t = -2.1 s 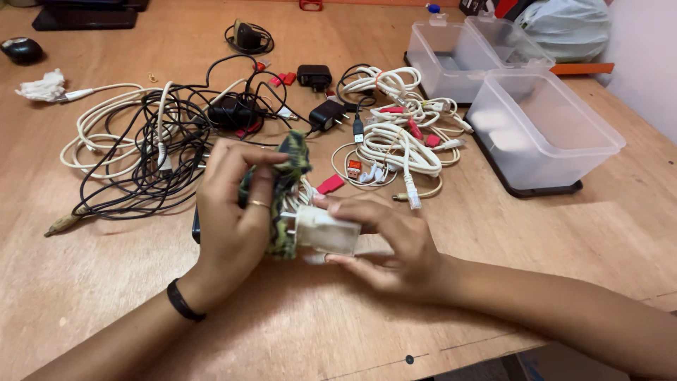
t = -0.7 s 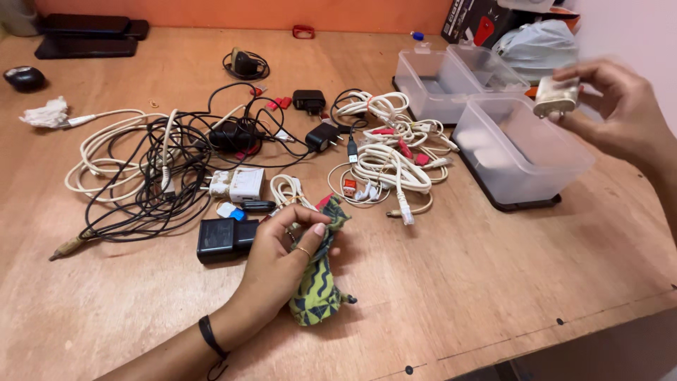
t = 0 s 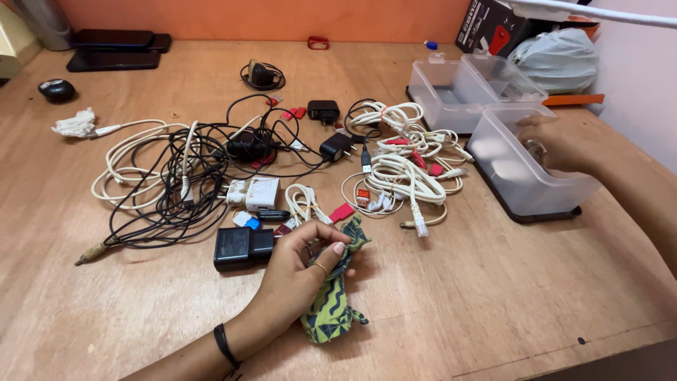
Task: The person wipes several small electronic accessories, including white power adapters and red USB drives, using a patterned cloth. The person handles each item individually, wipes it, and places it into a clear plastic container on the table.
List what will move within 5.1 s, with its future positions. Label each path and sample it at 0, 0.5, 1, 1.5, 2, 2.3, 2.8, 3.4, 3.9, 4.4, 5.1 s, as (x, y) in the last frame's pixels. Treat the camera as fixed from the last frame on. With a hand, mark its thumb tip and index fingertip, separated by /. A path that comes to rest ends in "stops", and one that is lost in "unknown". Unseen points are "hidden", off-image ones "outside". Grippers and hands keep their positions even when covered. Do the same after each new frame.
green and navy patterned cloth: (332, 296) (332, 299) (332, 302) (343, 319) (350, 340) (344, 342) (337, 227) (321, 214) (355, 230) (354, 237) (345, 223)
off-white rounded power adapter: (532, 151) hidden hidden hidden (490, 156) stops
stained white square power adapter: (254, 194) (254, 194) (254, 194) (254, 194) (254, 194) (243, 201) (323, 184) (342, 225) (343, 234) (344, 216) (343, 220)
left hand: (343, 247)/(349, 245) (345, 249)/(350, 247) (347, 253)/(351, 249) (358, 274)/(358, 268) (367, 302)/(370, 294) (363, 300)/(368, 290) (319, 254)/(333, 244) (327, 234)/(330, 206) (349, 261)/(361, 231) (347, 258)/(362, 239) (348, 255)/(361, 233)
right hand: (547, 159)/(519, 144) (534, 153)/(523, 146) (535, 157)/(522, 139) (476, 115)/(475, 110) (271, 210)/(267, 190) (253, 212)/(248, 183) (336, 182)/(330, 154) (361, 213)/(336, 199) (372, 244)/(329, 206) (366, 222)/(340, 195) (362, 231)/(335, 193)

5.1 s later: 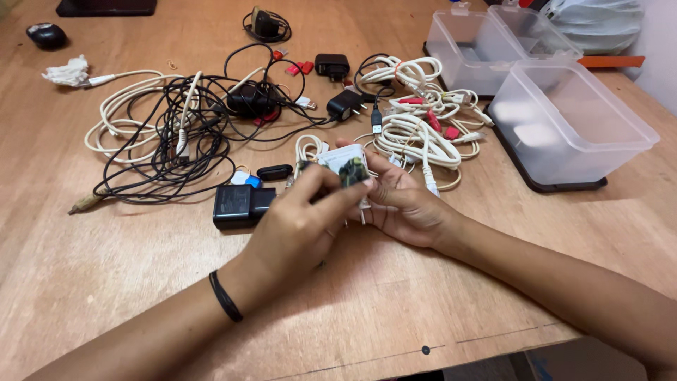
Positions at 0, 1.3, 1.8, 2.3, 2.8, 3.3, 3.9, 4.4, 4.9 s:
green and navy patterned cloth: (349, 176) (340, 176) (323, 192) (311, 221) (332, 220) (383, 218) (361, 214) (344, 236) (339, 238)
stained white square power adapter: (347, 175) (351, 184) (346, 187) (343, 194) (355, 195) (353, 185) (333, 187) (343, 178) (343, 177)
left hand: (351, 210)/(366, 187) (336, 201)/(340, 195) (330, 178)/(326, 151) (314, 169)/(314, 158) (332, 186)/(334, 175) (363, 229)/(367, 217) (346, 233)/(356, 217) (347, 218)/(355, 200) (351, 223)/(363, 202)
right hand: (366, 186)/(340, 147) (366, 187)/(341, 149) (364, 188)/(341, 155) (361, 197)/(335, 164) (368, 199)/(343, 166) (368, 173)/(348, 171) (353, 238)/(340, 164) (349, 226)/(349, 156) (351, 225)/(353, 156)

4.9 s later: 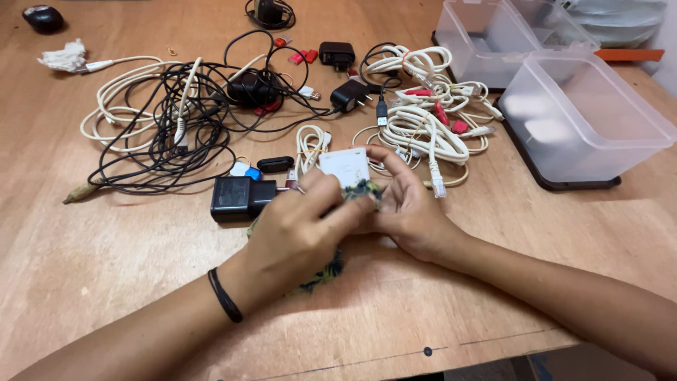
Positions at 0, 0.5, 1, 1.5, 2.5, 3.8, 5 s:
green and navy patterned cloth: (341, 238) (318, 244) (311, 246) (313, 243) (320, 260) (320, 231) (327, 268)
stained white square power adapter: (346, 174) (351, 188) (344, 197) (344, 203) (345, 195) (343, 194) (653, 51)
left hand: (354, 223)/(367, 200) (348, 202)/(348, 172) (331, 179)/(338, 164) (327, 187)/(345, 166) (345, 226)/(358, 206) (322, 174)/(342, 148) (352, 211)/(361, 201)
right hand: (353, 224)/(357, 151) (353, 224)/(356, 153) (347, 236)/(344, 161) (349, 242)/(349, 155) (349, 242)/(337, 163) (351, 228)/(352, 153) (641, 48)/(672, 23)

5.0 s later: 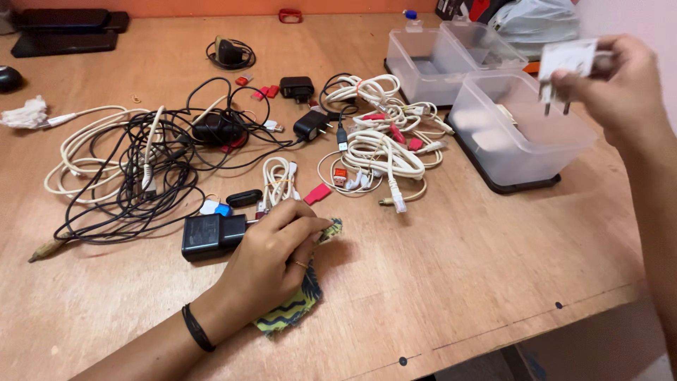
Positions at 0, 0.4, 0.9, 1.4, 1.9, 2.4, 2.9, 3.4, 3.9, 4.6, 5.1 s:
green and navy patterned cloth: (298, 296) (299, 300) (297, 301) (295, 302) (295, 306) stops
stained white square power adapter: (565, 70) (526, 113) hidden hidden hidden hidden (529, 130) (531, 131) (533, 132) hidden hidden
left hand: (317, 238)/(325, 228) (323, 243)/(330, 231) (322, 246)/(330, 233) (324, 252)/(329, 238) (323, 251)/(329, 240) (322, 253)/(331, 242) (324, 253)/(331, 241) (321, 255)/(332, 245) stops
right hand: (554, 68)/(576, 46) (527, 128)/(534, 111) (542, 126)/(528, 118) (545, 124)/(548, 117) (526, 125)/(519, 126) (542, 131)/(530, 125) (536, 144)/(532, 132) (534, 147)/(549, 137) (539, 136)/(528, 126) (544, 131)/(519, 127) (547, 134)/(536, 129)

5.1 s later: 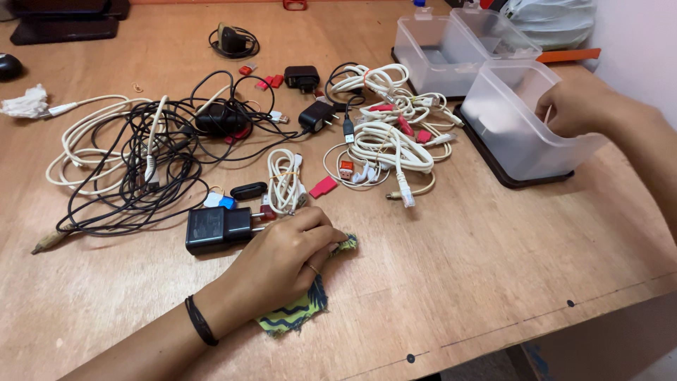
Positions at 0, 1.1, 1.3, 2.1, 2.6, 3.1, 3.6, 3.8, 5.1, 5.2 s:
green and navy patterned cloth: (301, 305) (303, 306) (302, 309) (301, 309) (299, 313) (288, 261) (290, 257) (294, 246) (322, 247) (322, 245)
red USB drive: (268, 208) (268, 208) (268, 208) (268, 208) (268, 208) (273, 212) (279, 215) (281, 203) (338, 220) (336, 219)
left hand: (330, 252)/(340, 240) (334, 253)/(341, 243) (339, 260)/(343, 248) (344, 289)/(338, 282) (348, 299)/(338, 293) (336, 300)/(344, 282) (338, 291)/(349, 272) (332, 285)/(353, 257) (323, 192)/(323, 184) (318, 191)/(318, 179)
right hand: (556, 126)/(544, 120) (524, 118)/(514, 116) (501, 62)/(499, 46) (308, 139)/(285, 120) (301, 208)/(293, 204) (289, 233)/(268, 219) (292, 214)/(276, 201) (297, 203)/(287, 188) (346, 232)/(340, 203) (346, 232)/(336, 200)

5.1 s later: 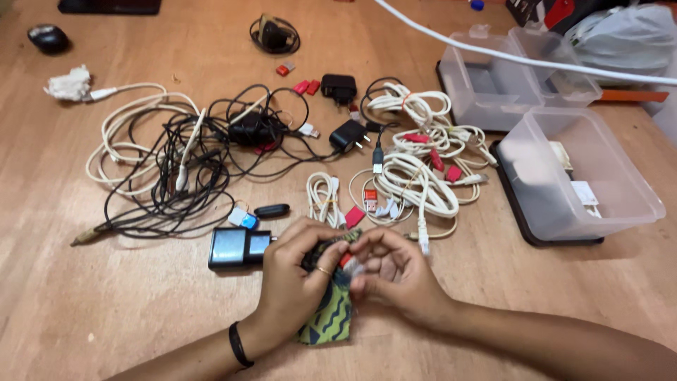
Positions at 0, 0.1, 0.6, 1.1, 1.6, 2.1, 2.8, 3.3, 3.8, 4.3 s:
green and navy patterned cloth: (329, 302) (329, 302) (347, 321) (336, 314) (327, 282) (334, 302) (338, 302) (340, 302) (337, 315) (335, 323)
red USB drive: (350, 264) (348, 262) (357, 255) (362, 244) (354, 247) (372, 227) (366, 235) (367, 236) (367, 224) (367, 226)
left hand: (339, 244)/(341, 236) (334, 244)/(336, 232) (365, 302)/(379, 286) (358, 271)/(368, 255) (341, 213)/(343, 203) (355, 235)/(358, 224) (347, 236)/(360, 218) (352, 233)/(356, 217) (359, 248)/(366, 237) (363, 260)/(371, 248)
right hand: (356, 282)/(355, 249) (356, 282)/(351, 245) (360, 285)/(357, 249) (363, 268)/(362, 238) (357, 264)/(356, 237) (367, 252)/(369, 216) (374, 248)/(354, 225) (372, 251)/(353, 226) (373, 247)/(356, 222) (374, 249)/(358, 222)

